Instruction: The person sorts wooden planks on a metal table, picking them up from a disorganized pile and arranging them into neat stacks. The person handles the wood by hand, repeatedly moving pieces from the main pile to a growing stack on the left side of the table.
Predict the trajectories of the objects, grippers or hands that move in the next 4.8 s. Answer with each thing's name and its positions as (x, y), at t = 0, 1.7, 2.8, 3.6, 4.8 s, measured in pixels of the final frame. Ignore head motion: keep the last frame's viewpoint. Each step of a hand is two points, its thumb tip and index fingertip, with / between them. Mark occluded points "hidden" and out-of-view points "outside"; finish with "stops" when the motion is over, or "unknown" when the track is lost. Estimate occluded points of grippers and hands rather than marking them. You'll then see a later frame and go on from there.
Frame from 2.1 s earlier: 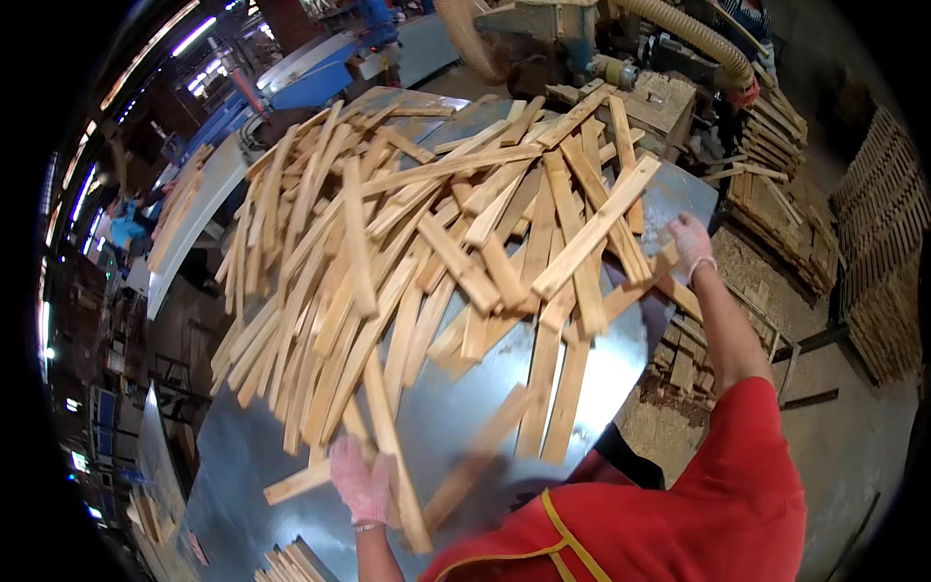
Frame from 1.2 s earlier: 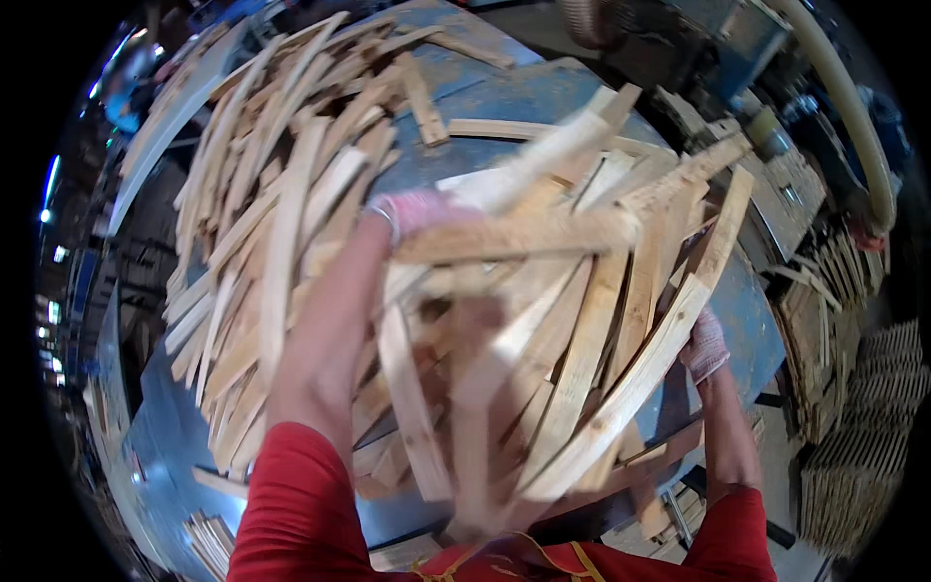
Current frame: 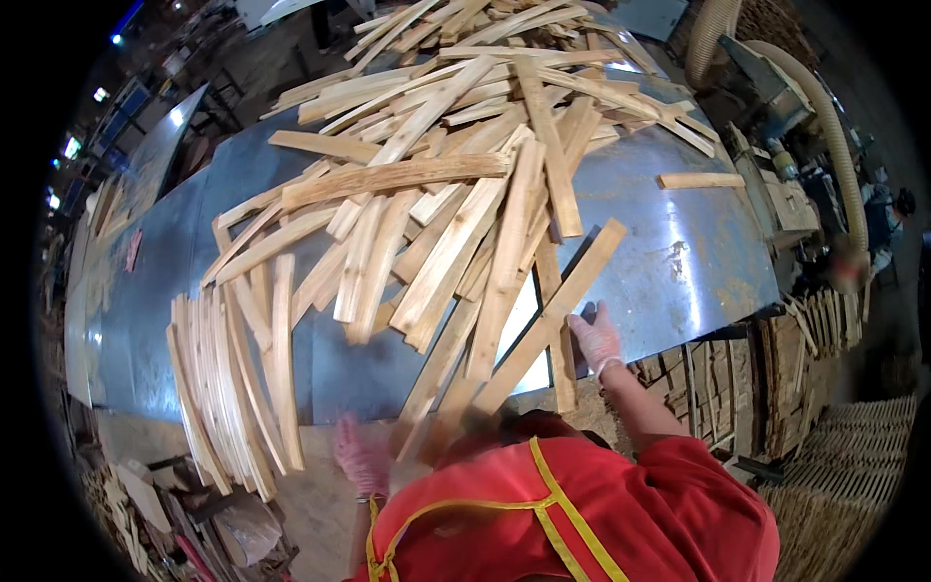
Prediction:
tan wooden plank: (553, 316) (256, 363) (166, 363) hidden hidden
small bunch of wooden planks: hidden hidden (324, 327) (425, 337) (304, 309)
left hand: (379, 434)/(351, 415) (234, 464)/(217, 449) (149, 403)/(150, 399) (255, 303)/(252, 271) (282, 413)/(280, 388)
right hand: (571, 317)/(599, 303) (252, 370)/(269, 329) (165, 377)/(177, 374) (489, 282)/(522, 272) (303, 380)/(325, 364)

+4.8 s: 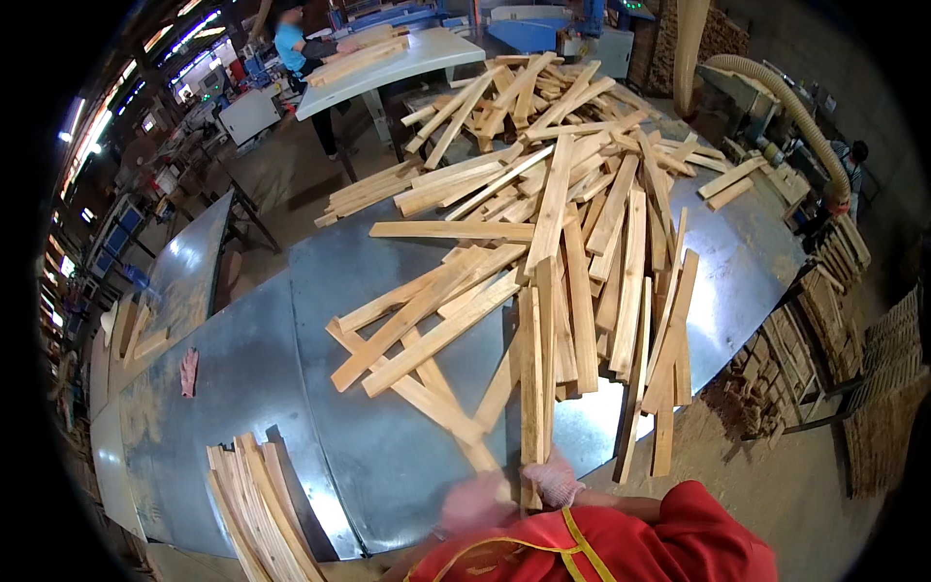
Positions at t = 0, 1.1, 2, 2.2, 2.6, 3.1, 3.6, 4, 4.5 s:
pale wooden plank: (444, 332) (455, 339) (287, 500) (284, 505) hidden hidden hidden hidden hidden
pair of tan wooden planks: (666, 356) (665, 369) (379, 453) (340, 490) (309, 507) hidden hidden hidden hidden
golden wooden plank: (410, 317) (410, 317) (410, 317) (410, 317) (410, 317) (410, 317) (383, 343) (386, 431) (317, 490)
light wooden plank: (407, 381) (407, 381) (407, 381) (407, 381) (407, 381) (365, 395) (366, 416) (340, 477) (296, 494)
flat tan wooden plank: (451, 415) (438, 414) (438, 414) (438, 414) (438, 414) (438, 414) (438, 414) (395, 484) (309, 503)
left hand: (515, 503)/(497, 483) (444, 368)/(425, 345) (326, 552)/(302, 540) (312, 555)/(290, 547) (291, 553)/(270, 543) (422, 459)/(383, 436) (392, 495)/(386, 483) (377, 540)/(374, 525) (336, 547)/(303, 533)
right hand: (522, 463)/(527, 442) (671, 327)/(669, 332) (381, 480)/(380, 467) (349, 528)/(358, 509) (357, 452)/(359, 426) (418, 403)/(403, 387) (427, 377)/(432, 354) (393, 465)/(400, 425) (341, 505)/(343, 491)

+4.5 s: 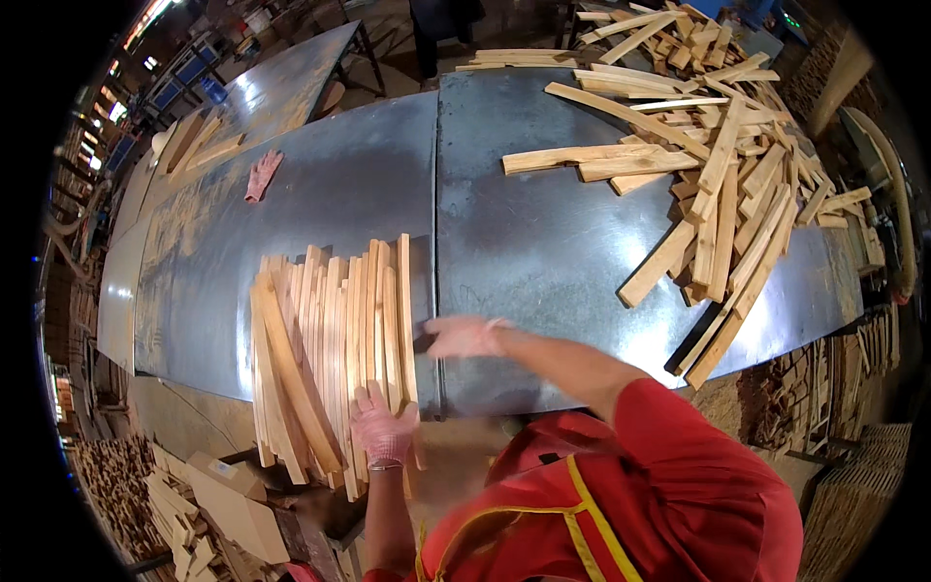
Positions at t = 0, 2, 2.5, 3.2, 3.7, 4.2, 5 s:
broad wooden plank: hidden hidden hidden (427, 358) (415, 364) (367, 333) hidden
left hand: (395, 405)/(360, 380) (420, 456)/(413, 451) (371, 466)/(383, 466) (376, 445)/(361, 417) (348, 435)/(331, 420) (366, 430)/(334, 408) (387, 408)/(363, 386)
right hand: (436, 352)/(433, 337) (654, 101)/(648, 106) (440, 378)/(440, 374) (409, 377)/(436, 347) (410, 347)/(418, 332) (366, 357)/(376, 346) (368, 256)/(376, 218)

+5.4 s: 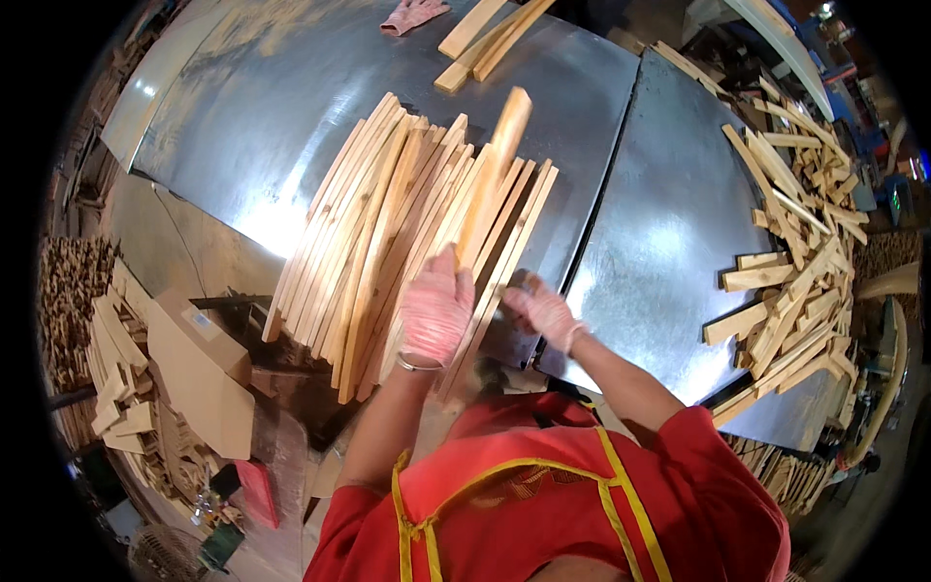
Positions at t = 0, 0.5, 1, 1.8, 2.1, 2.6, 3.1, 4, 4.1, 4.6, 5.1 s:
smooth wooden plank: (502, 276) (547, 293) (599, 300) (682, 329) (682, 329) (609, 332) (581, 295) hidden hidden hidden hidden
brownish wooden plank: hidden hidden (774, 408) (738, 378) (720, 393) (673, 321) (538, 239) hidden hidden hidden hidden
narrow wooden plank: hidden hidden hidden hidden hidden (776, 390) (776, 390) (709, 372) (683, 376) (506, 296) hidden
dark-ended wooden plank: hidden hidden hidden hidden hidden hidden hidden hidden hidden (743, 367) (723, 375)
left hand: (461, 271)/(448, 251) (378, 291)/(366, 249) (513, 330)/(524, 282) (630, 416)/(637, 395) (644, 394)/(657, 362) (556, 342)/(530, 312) (512, 315)/(492, 297) (627, 385)/(617, 342) (641, 389)/(628, 345) (439, 330)/(422, 290) (695, 396)/(708, 366)
right hand: (506, 291)/(520, 275) (538, 316)/(557, 288) (542, 367)/(540, 345) (785, 359)/(784, 370) (760, 383)/(757, 380) (641, 367)/(641, 355) (665, 361)/(666, 340) (704, 360)/(703, 349) (662, 366)/(655, 349) (717, 370)/(717, 358) (775, 372)/(774, 370)

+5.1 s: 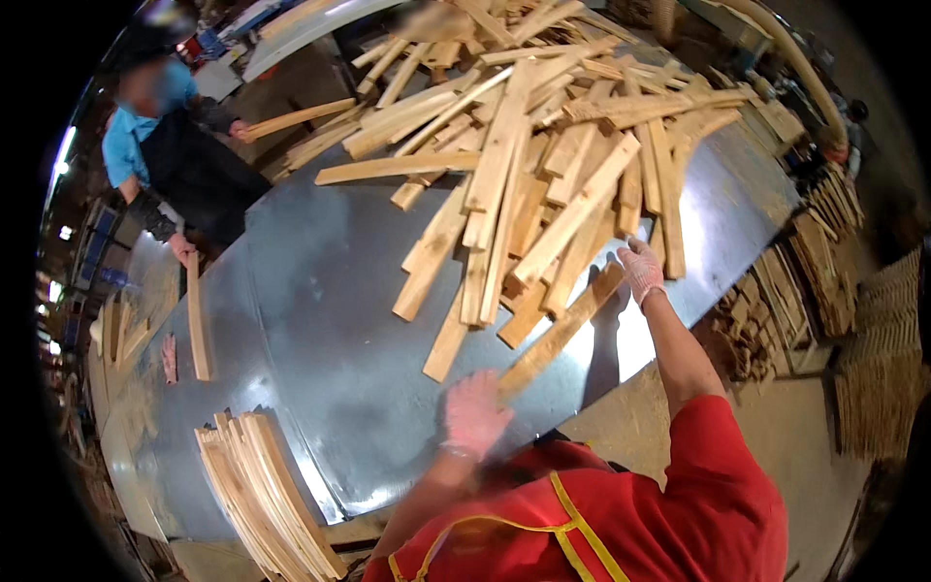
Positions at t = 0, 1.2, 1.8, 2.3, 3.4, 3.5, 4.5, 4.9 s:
dark-ended wooden plank: (564, 329) (366, 399) (286, 477) hidden hidden hidden hidden hidden
knotty wooden plank: hidden (383, 378) (299, 472) hidden hidden hidden hidden hidden
pair of wooden planks: hidden hidden hidden hidden hidden hidden (575, 308) (571, 327)
left hand: (511, 411)/(494, 374) (420, 472)/(383, 449) (319, 521)/(302, 522) (444, 450)/(415, 425) (344, 512)/(312, 510) (339, 511)/(309, 508) (408, 471)/(386, 441) (445, 465)/(428, 440)
right hand: (621, 250)/(628, 240) (399, 441)/(403, 412) (474, 359)/(477, 337) (471, 209)/(468, 173) (480, 394)/(465, 359) (471, 400)/(457, 365) (590, 285)/(575, 266) (602, 330)/(582, 307)

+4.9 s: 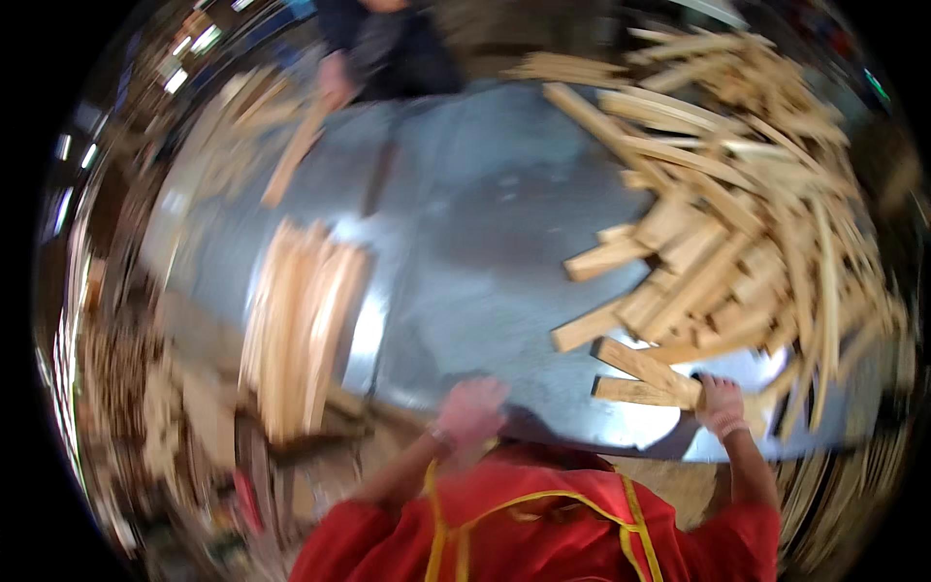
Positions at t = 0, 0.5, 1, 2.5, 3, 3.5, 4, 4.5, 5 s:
pair of wooden planks: (676, 387) (456, 320) (340, 321) hidden hidden hidden hidden hidden hidden
curved pale wooden plank: hidden hidden hidden (616, 307) (433, 313) (432, 292) (342, 343) hidden hidden
thin pale wooden plank: hidden hidden hidden (756, 340) (534, 337) (441, 313) (350, 343) hidden hidden
slim wooden plank: hidden hidden hidden hidden (483, 249) (483, 249) (477, 257) (374, 312) (372, 337)
brown wooden plank: hidden hidden hidden hidden (549, 302) (549, 302) (549, 302) (564, 306) (401, 315)
left hand: (500, 419)/(505, 387) (466, 341)/(461, 333) (337, 356)/(325, 341) (561, 389)/(547, 373) (426, 387)/(421, 375) (446, 366)/(435, 353) (401, 370)/(378, 351) (362, 376)/(346, 353) (400, 366)/(393, 351)
right hand: (695, 409)/(696, 379) (471, 381)/(488, 327) (597, 397)/(621, 372) (698, 379)/(697, 363) (509, 381)/(535, 356) (480, 371)/(490, 346) (460, 333)/(473, 291) (525, 333)/(561, 308) (438, 388)/(455, 355)

